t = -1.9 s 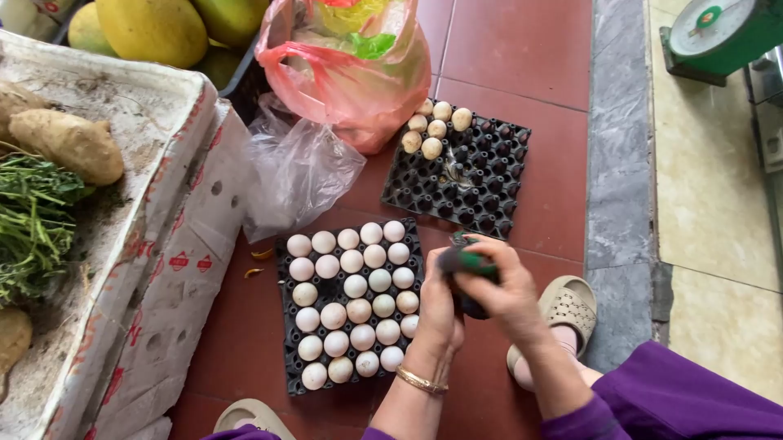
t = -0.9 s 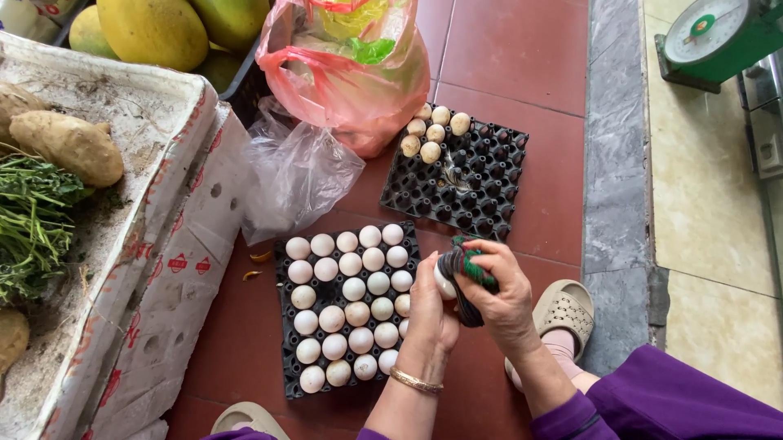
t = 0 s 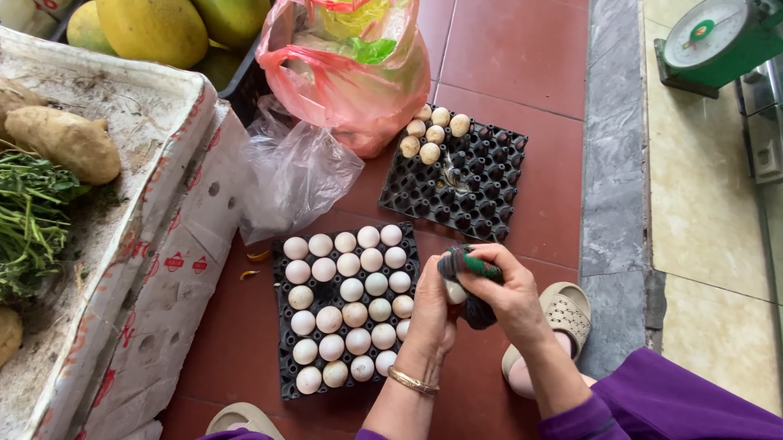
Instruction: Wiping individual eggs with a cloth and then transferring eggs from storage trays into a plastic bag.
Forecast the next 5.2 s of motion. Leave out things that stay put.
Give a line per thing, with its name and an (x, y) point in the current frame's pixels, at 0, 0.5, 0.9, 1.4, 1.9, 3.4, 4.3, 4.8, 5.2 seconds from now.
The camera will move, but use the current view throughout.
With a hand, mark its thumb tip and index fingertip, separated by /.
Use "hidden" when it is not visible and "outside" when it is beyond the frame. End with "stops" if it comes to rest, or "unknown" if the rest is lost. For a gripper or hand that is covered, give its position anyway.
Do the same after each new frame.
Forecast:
dark green-patterned cloth: (472, 281) (481, 273) (473, 288) (468, 279) (479, 264) (495, 266) (482, 269) (460, 288) (474, 283)
left hand: (449, 254)/(453, 272) (453, 257)/(457, 273) (448, 259)/(451, 268) (441, 254)/(450, 269) (447, 257)/(457, 262) (441, 251)/(456, 254) (441, 254)/(445, 276) (428, 265)/(438, 278) (433, 262)/(443, 280)
right hand: (455, 274)/(463, 257) (473, 259)/(483, 252) (459, 277)/(471, 264) (461, 267)/(471, 254) (470, 249)/(477, 245) (491, 245)/(502, 236) (468, 258)/(477, 250) (444, 284)/(457, 276) (460, 270)/(472, 263)

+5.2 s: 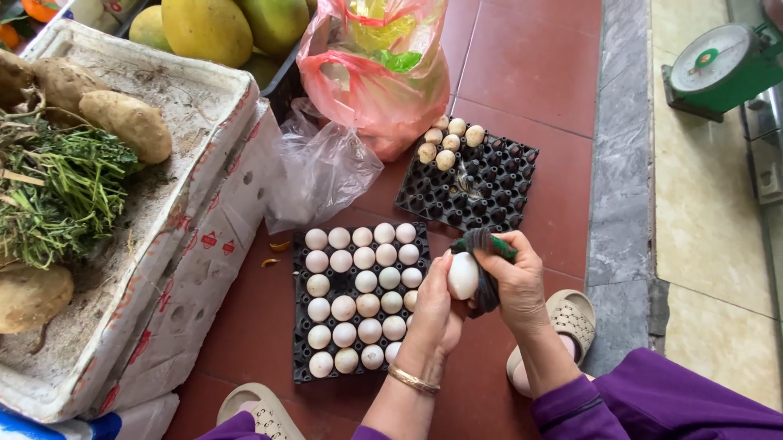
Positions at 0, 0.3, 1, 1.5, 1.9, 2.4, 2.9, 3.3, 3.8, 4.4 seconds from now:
dark green-patterned cloth: (486, 264) (470, 273) (462, 269) (476, 246) (480, 235) (477, 242) (474, 242) (476, 239) (467, 269) (456, 270)
white egg: (462, 275) (452, 276) (447, 257) (460, 273) (472, 276) (463, 273) (463, 273) (464, 275) (453, 278) (444, 256)
left hand: (448, 249)/(456, 266) (444, 241)/(455, 253) (439, 245)/(451, 254) (449, 246)/(459, 258) (459, 249)/(468, 262) (454, 252)/(464, 265) (451, 251)/(460, 263) (451, 251)/(461, 265) (448, 244)/(462, 252) (433, 246)/(455, 249)
right hand: (474, 252)/(485, 246) (455, 266)/(467, 258) (453, 270)/(463, 262) (472, 242)/(479, 239) (473, 238)/(480, 232) (475, 240)/(476, 239) (473, 236)/(470, 236) (466, 238)/(468, 240) (465, 258)/(467, 251) (451, 277)/(454, 272)

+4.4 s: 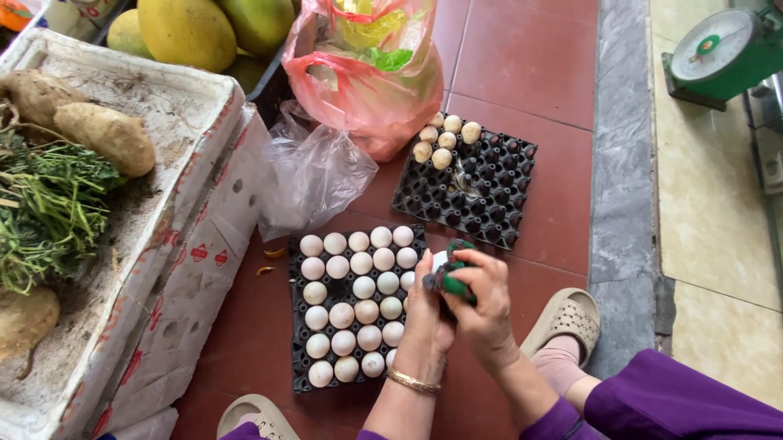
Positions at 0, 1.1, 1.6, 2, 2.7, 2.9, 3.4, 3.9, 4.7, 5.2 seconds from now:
dark green-patterned cloth: (451, 279) (485, 269) (463, 273) (457, 277) (501, 265) (455, 272) (457, 272) (502, 265) (482, 275) (485, 278)
white egg: (439, 263) (453, 274) (447, 281) (442, 274) (460, 272) (443, 262) (453, 267) (463, 272) (459, 280) (460, 279)
left hand: (428, 252)/(451, 254) (437, 246)/(451, 261) (438, 248)/(453, 250) (437, 247)/(452, 254) (442, 248)/(468, 263) (435, 247)/(454, 259) (439, 250)/(454, 255) (440, 247)/(460, 255) (455, 250)/(471, 254) (454, 252)/(459, 258)
right hand: (446, 286)/(449, 281) (484, 251)/(488, 247) (454, 263)/(462, 262) (457, 270)/(462, 270) (503, 245)/(512, 243) (445, 276)/(450, 268) (448, 281)/(447, 269) (507, 238)/(509, 234) (475, 254)/(486, 256) (479, 258)/(492, 259)

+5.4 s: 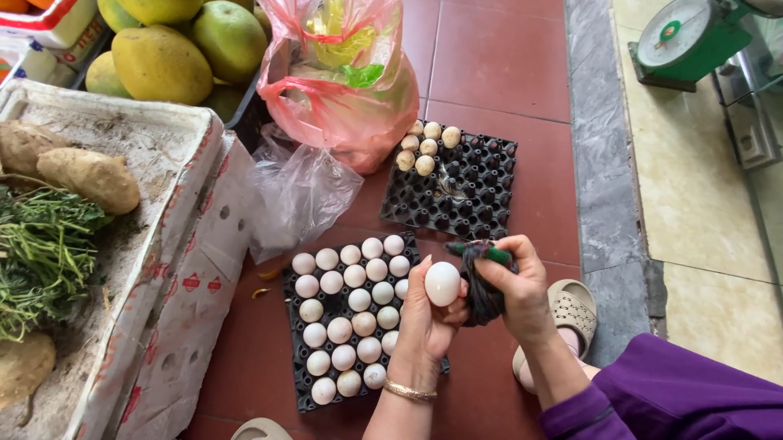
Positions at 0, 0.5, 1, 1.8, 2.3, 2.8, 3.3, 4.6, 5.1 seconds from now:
dark green-patterned cloth: (482, 279) (484, 288) (502, 262) (473, 263) (489, 259) (476, 256) (472, 268) (483, 270) (462, 281)
white egg: (442, 284) (448, 280) (455, 271) (462, 279) (454, 269) (456, 271) (452, 274) (458, 275) (446, 262)
left hand: (432, 255)/(451, 275) (431, 256)/(459, 255) (435, 256)/(447, 265) (446, 260)/(448, 273) (434, 253)/(443, 266) (438, 254)/(439, 264) (441, 257)/(439, 259) (441, 260)/(463, 255) (432, 254)/(460, 265)
right hand: (476, 261)/(491, 256) (479, 256)/(497, 245) (504, 259)/(510, 245) (464, 259)/(459, 241) (505, 255)/(497, 229) (466, 243)/(475, 234) (467, 244)/(479, 240) (472, 247)/(473, 250) (450, 278)/(457, 260)

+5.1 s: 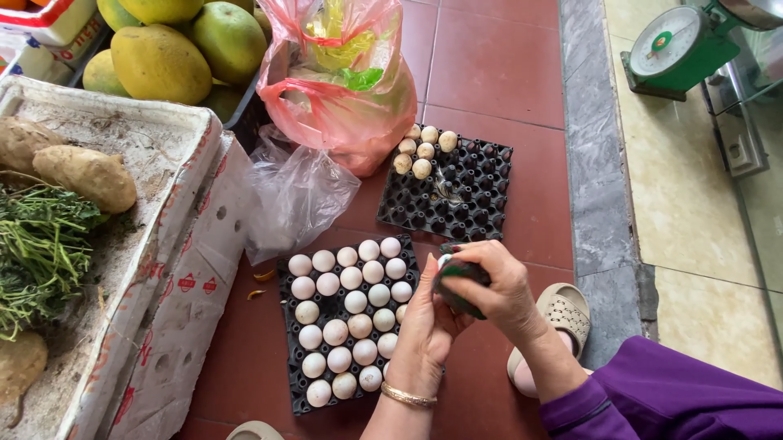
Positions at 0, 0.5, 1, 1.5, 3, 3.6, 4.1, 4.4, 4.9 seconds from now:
dark green-patterned cloth: (460, 281) (468, 279) (505, 278) (502, 276) (531, 281) (545, 275) (528, 273) (551, 273) (512, 273)
white egg: (444, 263) (447, 266) (462, 285) (459, 278) (374, 277) (332, 304) stops
left hand: (430, 255)/(458, 265) (433, 257)/(464, 258) (447, 279)/(463, 262) (443, 270)/(463, 255) (383, 286)/(367, 261) (352, 302)/(328, 296) (333, 306)/(326, 295) (298, 317)/(287, 309) (310, 304)/(297, 306)
right hand: (448, 278)/(456, 260) (457, 283)/(458, 254) (503, 254)/(507, 243) (509, 249)/(512, 242) (557, 237)/(570, 237) (574, 239)/(586, 246) (556, 236)/(567, 243) (597, 233)/(573, 230) (547, 240)/(529, 230)

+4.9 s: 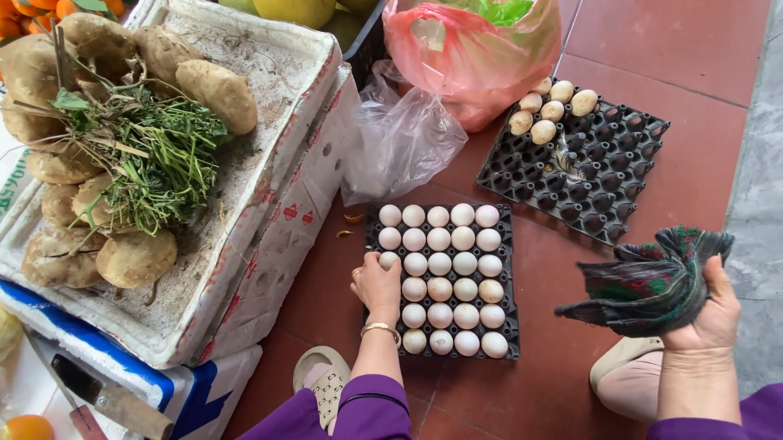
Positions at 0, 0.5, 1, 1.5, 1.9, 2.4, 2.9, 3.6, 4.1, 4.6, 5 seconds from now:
dark green-patterned cloth: (646, 286) (588, 309) (546, 385) (540, 343) (528, 330) (497, 332) (523, 328) (536, 347) (531, 355) (569, 359) (527, 352)
off-white egg: (389, 262) (442, 268) (475, 305) (509, 344) (503, 325) (485, 281) (509, 332) (509, 320) (508, 313) (523, 327) (513, 310)
left hand: (396, 261)/(383, 260) (425, 247)/(453, 234) (507, 316)/(519, 315) (504, 308)/(505, 304) (496, 297)/(509, 303) (478, 286)/(489, 298) (494, 295)/(503, 311) (506, 288)/(515, 298) (509, 294)/(516, 303) (514, 294)/(535, 317) (498, 292)/(514, 307)
right hand: (716, 258)/(687, 239) (602, 288)/(621, 241) (545, 372)/(558, 353) (528, 349)/(536, 327) (516, 318)/(524, 303) (495, 348)/(501, 330) (516, 308)/(525, 291) (521, 348)/(526, 334) (529, 351)/(532, 340) (551, 337)/(560, 318) (513, 351)/(520, 346)

